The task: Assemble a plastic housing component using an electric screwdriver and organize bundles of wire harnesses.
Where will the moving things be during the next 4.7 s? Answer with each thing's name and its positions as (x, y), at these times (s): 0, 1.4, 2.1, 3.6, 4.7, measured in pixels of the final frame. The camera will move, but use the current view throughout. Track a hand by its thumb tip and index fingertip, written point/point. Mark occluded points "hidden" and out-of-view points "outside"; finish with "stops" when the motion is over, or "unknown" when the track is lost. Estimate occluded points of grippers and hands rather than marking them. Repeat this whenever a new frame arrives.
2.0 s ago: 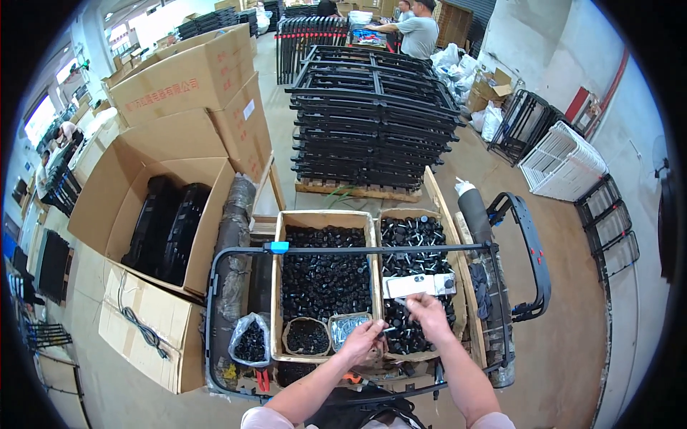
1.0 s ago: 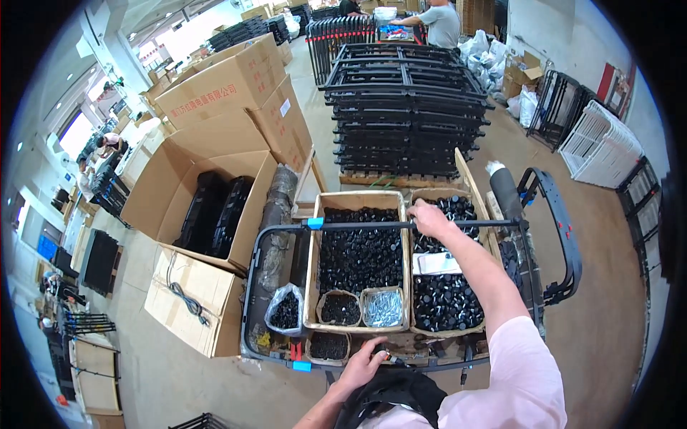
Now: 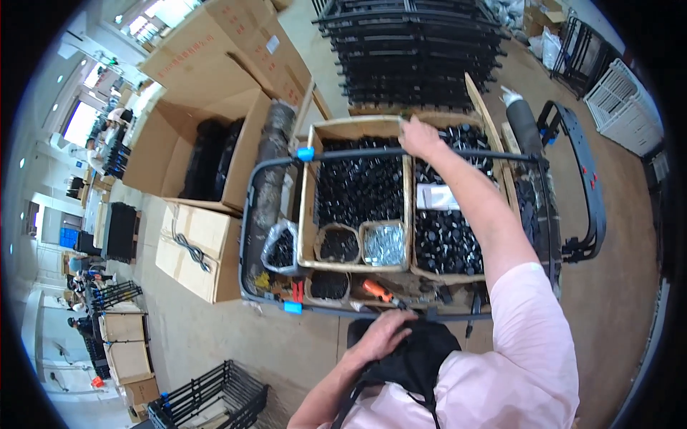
left hand: (409, 333)/(414, 317) (426, 323)/(426, 304) (420, 317)/(430, 309) (422, 315)/(427, 307) (423, 319)/(421, 302)
right hand: (403, 138)/(407, 133) (411, 134)/(420, 131) (435, 146)/(432, 137) (427, 142)/(429, 139) (424, 155)/(431, 141)

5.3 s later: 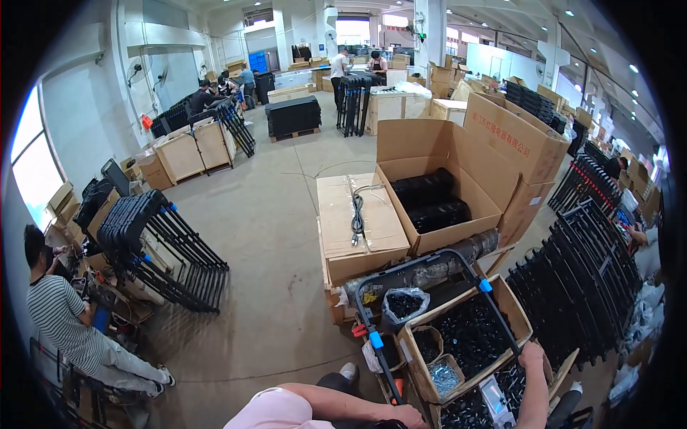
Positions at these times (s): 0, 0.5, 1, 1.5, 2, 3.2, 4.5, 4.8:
black power cord with plug and wire ends: (357, 219) (357, 219) (357, 219) (368, 212) (362, 183) (402, 347) (406, 351) (407, 340)
left hand: outside (418, 421)/(439, 410) (343, 226)/(339, 225) (365, 216)/(361, 219) (368, 201)/(371, 201) (390, 357)/(387, 352) (387, 360)/(386, 355) (391, 351)/(391, 348)
right hand: (521, 356)/(526, 350) (517, 359)/(527, 354) outside outside outside outside outside (404, 380)/(407, 385)

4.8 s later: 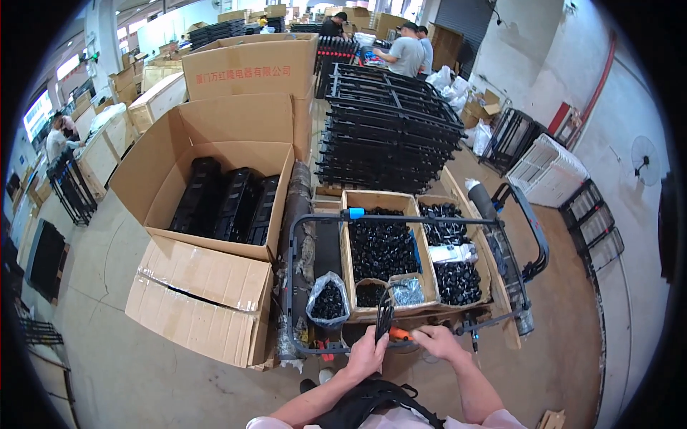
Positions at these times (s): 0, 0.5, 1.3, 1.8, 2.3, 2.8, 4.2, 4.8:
black power cord with plug and wire ends: (383, 320) (403, 330) (438, 338) (447, 334) (422, 377) (418, 388) (334, 375) (332, 379)
left hand: (384, 337)/(378, 336) (402, 345)/(399, 355) (431, 365)/(429, 376) (375, 373)/(361, 355) (387, 357)/(394, 344) (403, 372)/(407, 372) (323, 358)/(331, 359) (321, 360)/(328, 361)
right hand: (416, 333)/(415, 330) (407, 281)/(394, 286) (459, 244)/(452, 247) (437, 324)/(429, 340) (421, 378)/(417, 391) (416, 386)/(417, 399) (342, 381)/(342, 382) (340, 380)/(339, 383)

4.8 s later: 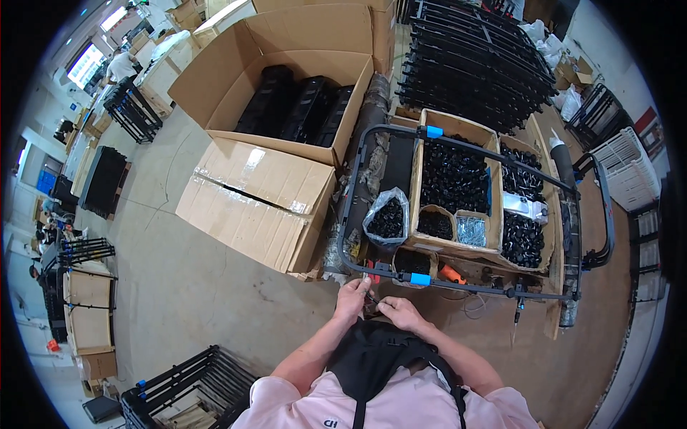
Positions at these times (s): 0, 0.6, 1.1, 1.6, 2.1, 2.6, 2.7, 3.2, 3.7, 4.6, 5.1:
black power cord with plug and wire ends: (372, 304) (367, 297) (369, 297) (370, 293) (372, 285) (368, 287) (370, 285) (360, 283) (364, 268) (359, 251) (370, 246)
left hand: (367, 280)/(375, 282) (361, 276)/(369, 279) (363, 275)/(371, 279) (363, 277)/(371, 279) (370, 308)/(373, 296) (361, 308)/(363, 311) (361, 308)/(362, 311) (350, 310)/(354, 309) (354, 301)/(359, 299) (365, 279)/(370, 282) (366, 278)/(372, 280)
right hand: (380, 306)/(378, 309) (377, 304)/(376, 307) (374, 304)/(373, 308) (373, 302)/(373, 305) (371, 287)/(365, 290) (386, 270)/(391, 276) (389, 259)/(394, 263) (366, 261)/(368, 265) (390, 206)/(381, 214) (354, 228)/(359, 230) (390, 215)/(390, 214)

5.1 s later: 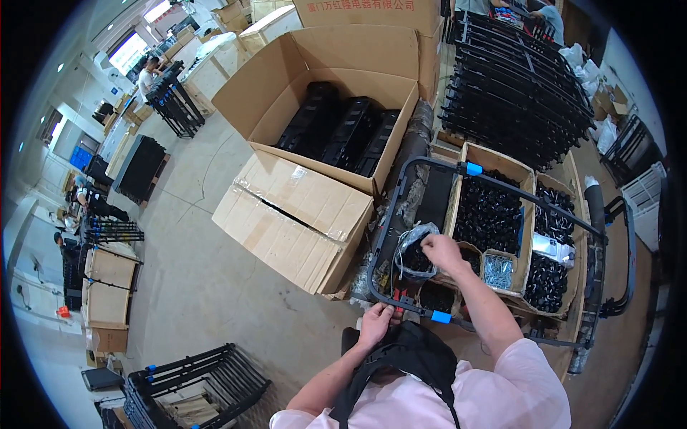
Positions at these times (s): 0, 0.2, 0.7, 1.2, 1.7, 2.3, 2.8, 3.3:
black power cord with plug and wire ends: (399, 277) (401, 275) (400, 275) (402, 276) (400, 288) (394, 312) (393, 312) (391, 304)
right hand: (422, 249)/(422, 247) (429, 254)/(428, 248) (428, 251)/(429, 246) (431, 251)/(434, 243) (432, 273)/(433, 268) (404, 312)/(403, 311) (398, 310)/(394, 311) (385, 314)/(384, 307)

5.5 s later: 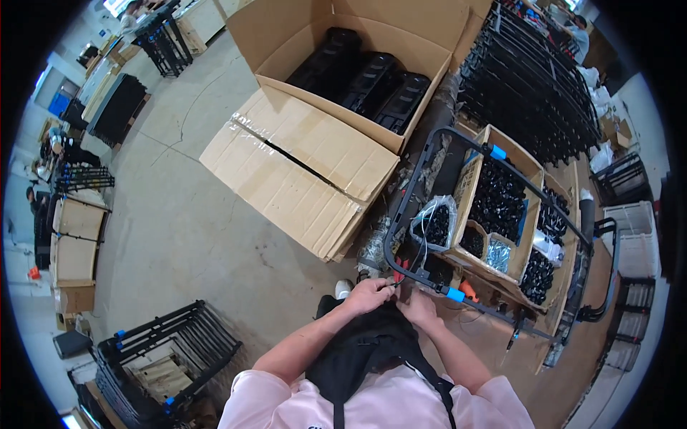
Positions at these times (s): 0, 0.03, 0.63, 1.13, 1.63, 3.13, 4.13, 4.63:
black power cord with plug and wire ends: (396, 283) (393, 284) (396, 283) (395, 277) (394, 274) (421, 244) (417, 235) (427, 231)
red-handled pliers: (400, 270) (400, 270) (400, 298) (396, 303) (395, 301) (394, 301) (399, 296) (390, 278)
left hand: (391, 288)/(390, 293) (390, 289)/(389, 294) (391, 288)/(393, 292) (393, 284)/(394, 290) (392, 279)/(395, 286) (421, 256)/(408, 252) (413, 250)/(400, 249) (417, 243)/(416, 230)
right hand: (401, 304)/(408, 295) (399, 299)/(406, 290) (394, 310)/(398, 309) (398, 321)/(409, 299) (396, 320)/(409, 294) (382, 312)/(403, 288) (392, 304)/(398, 302) (381, 279)/(382, 289)

